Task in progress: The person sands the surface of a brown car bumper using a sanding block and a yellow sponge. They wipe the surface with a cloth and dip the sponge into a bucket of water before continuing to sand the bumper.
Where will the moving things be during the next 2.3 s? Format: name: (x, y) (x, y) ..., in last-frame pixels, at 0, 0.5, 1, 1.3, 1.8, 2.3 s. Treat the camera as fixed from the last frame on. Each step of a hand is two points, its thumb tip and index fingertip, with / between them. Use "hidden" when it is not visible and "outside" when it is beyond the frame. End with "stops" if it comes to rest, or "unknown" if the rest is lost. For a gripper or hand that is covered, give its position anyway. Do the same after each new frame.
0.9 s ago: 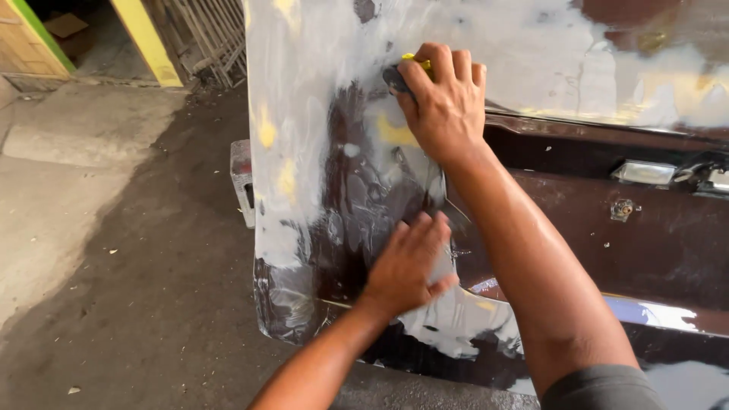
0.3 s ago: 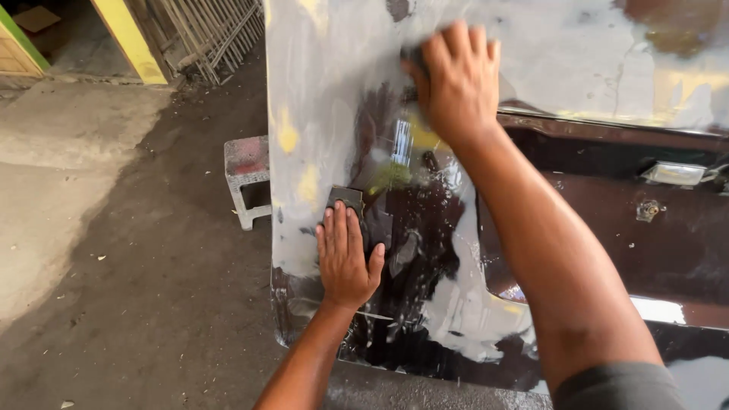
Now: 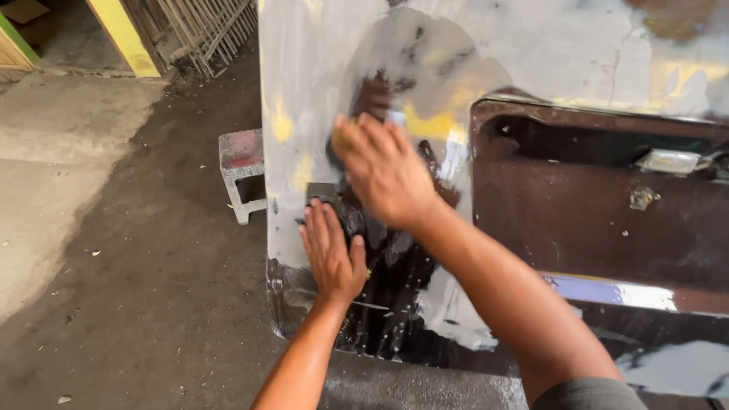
yellow and black sponge: (341, 141) (482, 143) (530, 198) (524, 199) (517, 206) (530, 211)
dark sanding block: (322, 196) (387, 210) (440, 184) (458, 252) (461, 250) hidden
left hand: (362, 238)/(331, 205) (404, 265)/(394, 221) (471, 253)/(453, 196) (459, 315)/(459, 261) (443, 303)/(459, 253) (476, 257)/(482, 199)
right hand: (355, 177)/(339, 136) (473, 182)/(471, 149) (518, 214)/(537, 188) (518, 218)/(535, 189) (519, 222)/(529, 192) (531, 230)/(537, 195)

